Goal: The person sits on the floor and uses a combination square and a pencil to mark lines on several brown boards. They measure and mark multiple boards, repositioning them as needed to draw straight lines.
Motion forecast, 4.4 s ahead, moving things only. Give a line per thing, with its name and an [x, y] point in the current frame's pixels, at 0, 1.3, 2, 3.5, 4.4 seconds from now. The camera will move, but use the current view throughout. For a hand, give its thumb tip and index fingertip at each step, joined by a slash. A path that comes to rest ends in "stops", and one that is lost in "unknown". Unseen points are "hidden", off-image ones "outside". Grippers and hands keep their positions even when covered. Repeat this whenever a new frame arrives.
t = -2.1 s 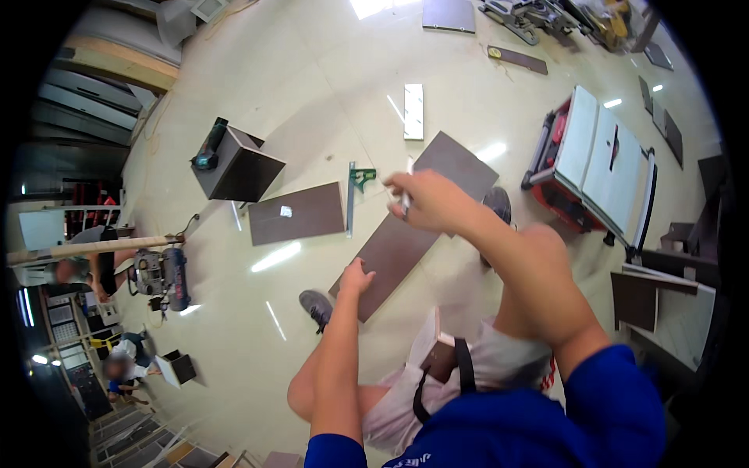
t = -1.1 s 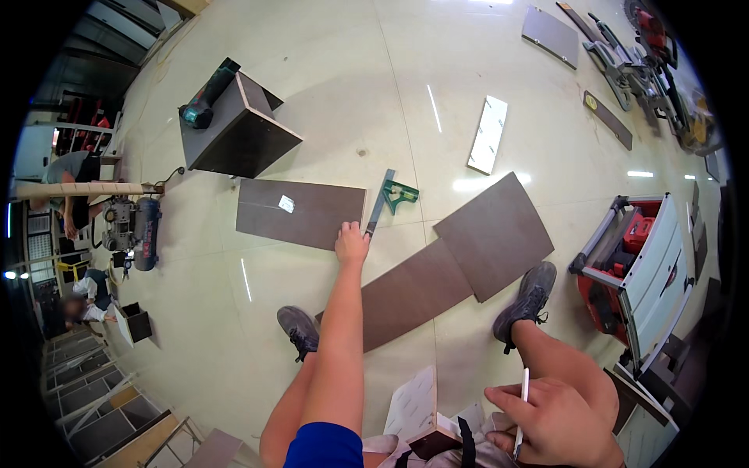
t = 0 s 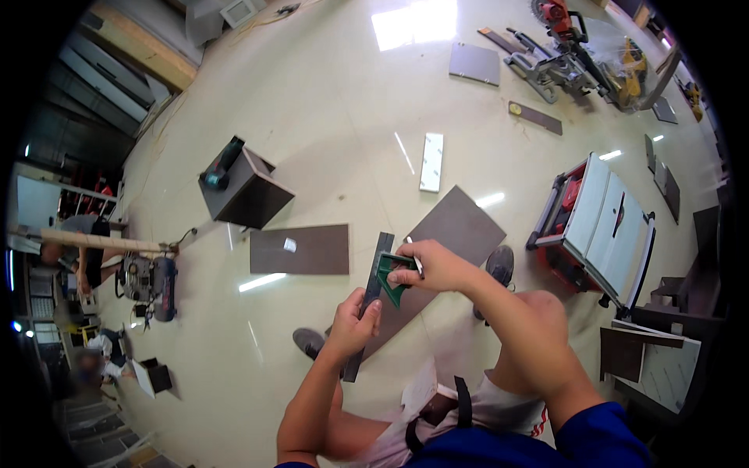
green combination square with steel ruler: [379, 281] [375, 300] [377, 297] stops
white pencil: [418, 266] [409, 302] [409, 302] [411, 306] [410, 308]
left hand: [380, 299]/[379, 300] [379, 312]/[371, 308] [381, 312]/[376, 311] [380, 314]/[379, 312] [377, 317]/[378, 313]
right hand: [394, 276]/[400, 263] [386, 318]/[396, 315] stops

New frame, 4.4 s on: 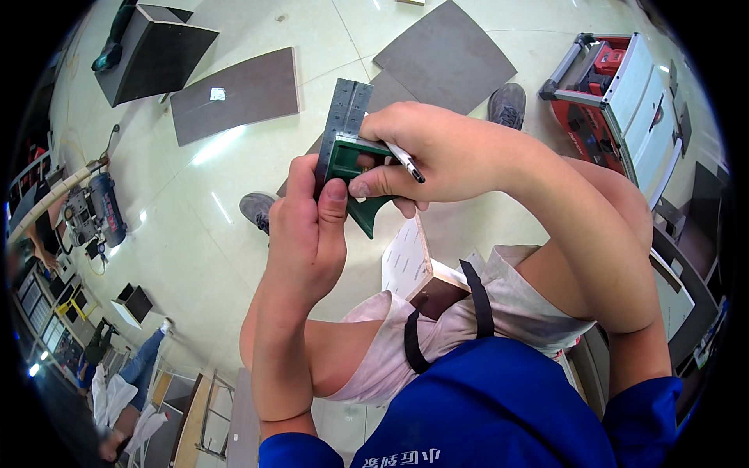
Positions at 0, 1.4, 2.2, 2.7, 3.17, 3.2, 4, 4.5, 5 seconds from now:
green combination square with steel ruler: [343, 150] [343, 152] [344, 148] [350, 157] [351, 162] [350, 164] [320, 138] outside [375, 315]
white pencil: [404, 160] [405, 162] [400, 160] [410, 166] [411, 170] [410, 171] [370, 137] [477, 23] [580, 125]
left hand: [337, 180]/[339, 171] [339, 180]/[342, 174] [337, 181]/[340, 174] [344, 185]/[345, 179] [344, 191]/[344, 186] [342, 192]/[342, 186] [310, 180]/[301, 179] [219, 165]/[206, 149] [372, 352]/[345, 306]
right hand: [358, 192]/[379, 179] [358, 193]/[379, 185] [358, 192]/[378, 177] [360, 202]/[379, 191] [363, 206]/[373, 201] [361, 207]/[371, 201] [333, 174]/[343, 144] [391, 18]/[395, 17] [410, 286]/[395, 286]

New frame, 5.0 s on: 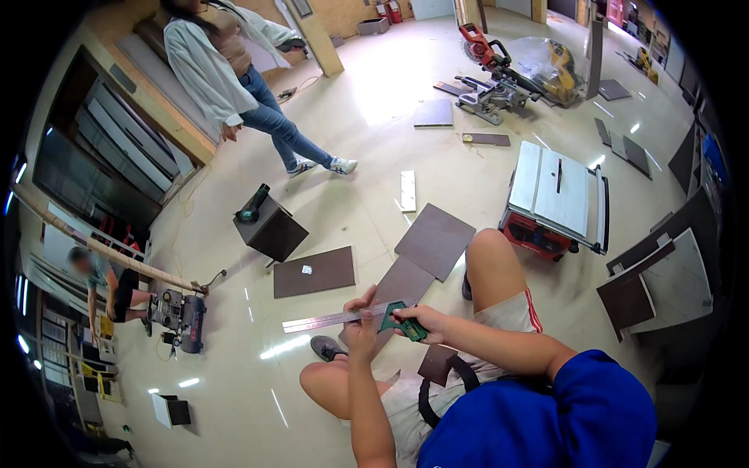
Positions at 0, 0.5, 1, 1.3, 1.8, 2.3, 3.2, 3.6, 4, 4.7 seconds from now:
green combination square with steel ruler: [377, 314] [363, 285] [375, 261] [386, 250] [386, 248] [386, 250] [372, 246] [377, 233] [387, 243] [391, 245]
white pencil: [431, 212] [471, 223] [443, 239] [436, 256] [430, 260] [439, 259] [405, 250] [400, 242] [410, 240] [420, 257]
wide square brown board: [435, 240] [435, 240] [435, 240] [436, 238] [435, 235] [436, 236] [410, 220] [410, 220] [425, 227] [430, 230]
left hand: [370, 310]/[361, 296] [354, 279]/[356, 283] [374, 257]/[372, 257] [383, 247]/[382, 248] [382, 244]/[383, 245] [383, 246]/[383, 247] [373, 245]/[369, 247] [376, 235]/[362, 237] [394, 252]/[389, 255] [396, 252]/[385, 256]
right hand: [396, 306]/[391, 313] [453, 228]/[444, 224] [439, 246]/[435, 243] [438, 263]/[427, 257] [432, 264]/[423, 263] [441, 264]/[431, 262] [399, 262]/[395, 249] [393, 245]/[391, 245] [403, 246]/[403, 246] [423, 262]/[414, 259]

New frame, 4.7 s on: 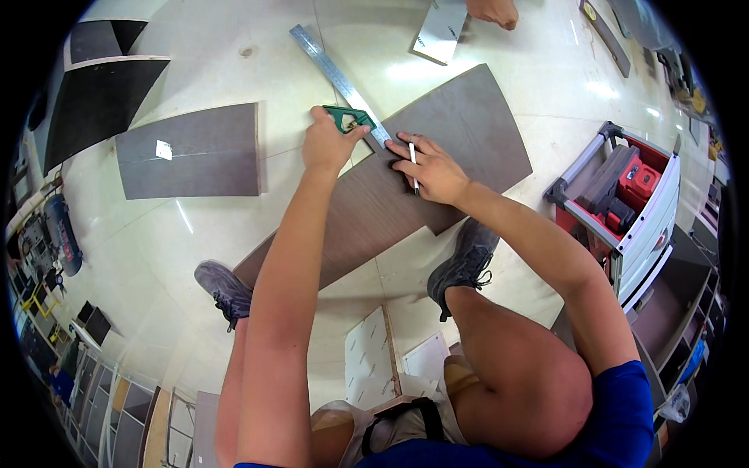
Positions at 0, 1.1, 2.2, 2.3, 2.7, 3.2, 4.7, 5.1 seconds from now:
green combination square with steel ruler: [355, 104] [350, 107] [347, 109] [346, 110] [345, 109] [347, 110] [348, 123] [348, 122]
left hand: [363, 127]/[334, 125] [363, 133]/[345, 123] [361, 136]/[334, 130] [360, 136]/[333, 129] [358, 135]/[332, 131] [360, 136]/[333, 130] [367, 148]/[335, 149] [365, 148]/[334, 147]
right hand: [414, 177]/[400, 167] [412, 174]/[399, 162] [398, 169]/[398, 156] [399, 168]/[398, 156] [397, 170]/[395, 157] [395, 172]/[392, 160] [403, 182]/[400, 169] [403, 181]/[399, 168]

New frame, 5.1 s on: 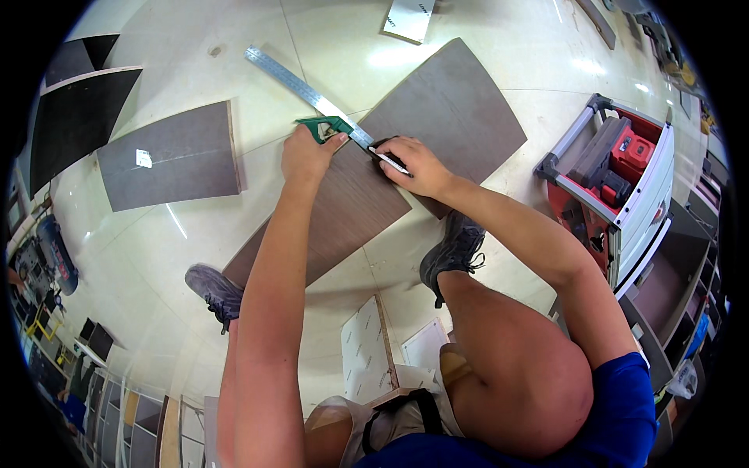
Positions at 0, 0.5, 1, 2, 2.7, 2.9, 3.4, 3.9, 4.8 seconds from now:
green combination square with steel ruler: [324, 111] [324, 112] [323, 110] [325, 110] [324, 137] [393, 288] [447, 219] [450, 212] [445, 162]
white pencil: [390, 161] [389, 162] [390, 161] [387, 160] [498, 152] [461, 196] [491, 235] [496, 227] [486, 168]
left hand: [344, 136]/[312, 138] [344, 136]/[313, 139] [341, 136]/[312, 137] [341, 135]/[313, 137] [316, 161]/[313, 163] [374, 284]/[374, 290] [424, 232]/[420, 228] [429, 219]/[422, 218] [415, 164]/[401, 163]
right hand: [384, 166]/[380, 153] [385, 166]/[381, 155] [383, 164]/[381, 155] [381, 162]/[379, 154] [465, 166]/[470, 134] [438, 242]/[445, 207] [470, 248]/[474, 239] [475, 239]/[480, 236] [460, 183]/[462, 171]

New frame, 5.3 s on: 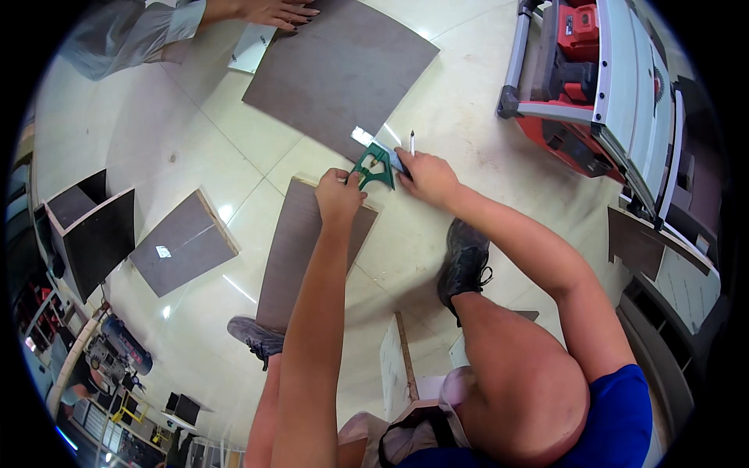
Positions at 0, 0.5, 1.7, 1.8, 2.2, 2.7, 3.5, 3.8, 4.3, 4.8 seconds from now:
green combination square with steel ruler: [379, 160] [369, 171] [370, 173] [372, 173] [373, 172] [374, 173] [371, 179] stops
white pencil: [412, 144] [402, 157] [399, 159] [402, 157] [405, 143] [397, 135] [371, 148] [370, 147] [371, 146] [362, 134]
left hand: [355, 174]/[349, 178] [343, 186]/[334, 189] [370, 179]/[352, 154] [370, 179]/[353, 154] [369, 180]/[351, 156] [367, 181]/[348, 156] stops
right hand: [402, 175]/[400, 156] [391, 186]/[389, 163] [389, 187]/[388, 159] [390, 186]/[388, 159] [393, 181]/[393, 155] [387, 166]/[376, 137] [383, 169]/[350, 149] [389, 168]/[350, 152] [388, 169]/[350, 150] [349, 138]/[344, 131]

